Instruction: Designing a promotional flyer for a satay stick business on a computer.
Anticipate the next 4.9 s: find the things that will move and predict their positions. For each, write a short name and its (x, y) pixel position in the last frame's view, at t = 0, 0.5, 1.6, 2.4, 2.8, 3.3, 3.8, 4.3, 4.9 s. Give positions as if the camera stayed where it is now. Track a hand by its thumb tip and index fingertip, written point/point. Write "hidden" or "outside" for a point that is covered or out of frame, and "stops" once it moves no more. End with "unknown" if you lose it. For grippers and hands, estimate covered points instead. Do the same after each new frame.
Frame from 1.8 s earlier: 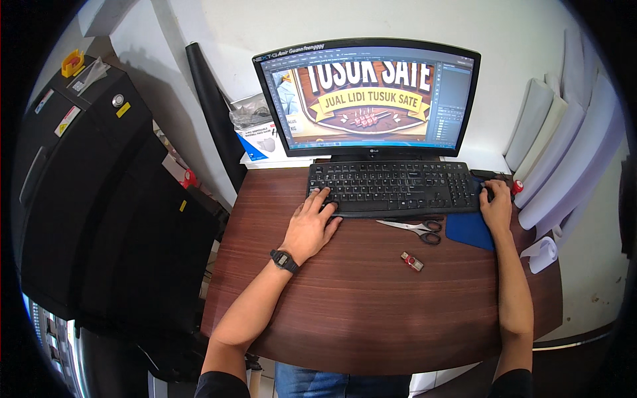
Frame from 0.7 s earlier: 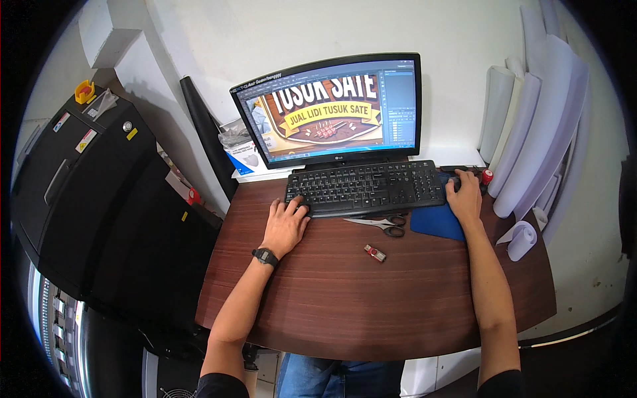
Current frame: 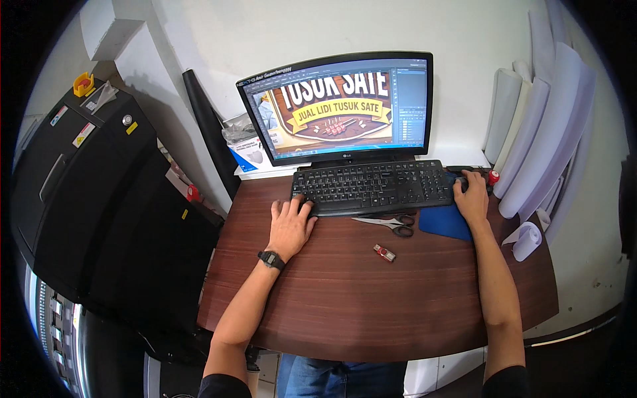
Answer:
left hand: (312, 219)/(311, 206) (317, 221)/(326, 206) (316, 220)/(313, 200) (318, 219)/(313, 206) (317, 219)/(311, 207) (318, 220)/(311, 205) (317, 221)/(311, 207) (316, 220)/(311, 202) (314, 219)/(308, 202)

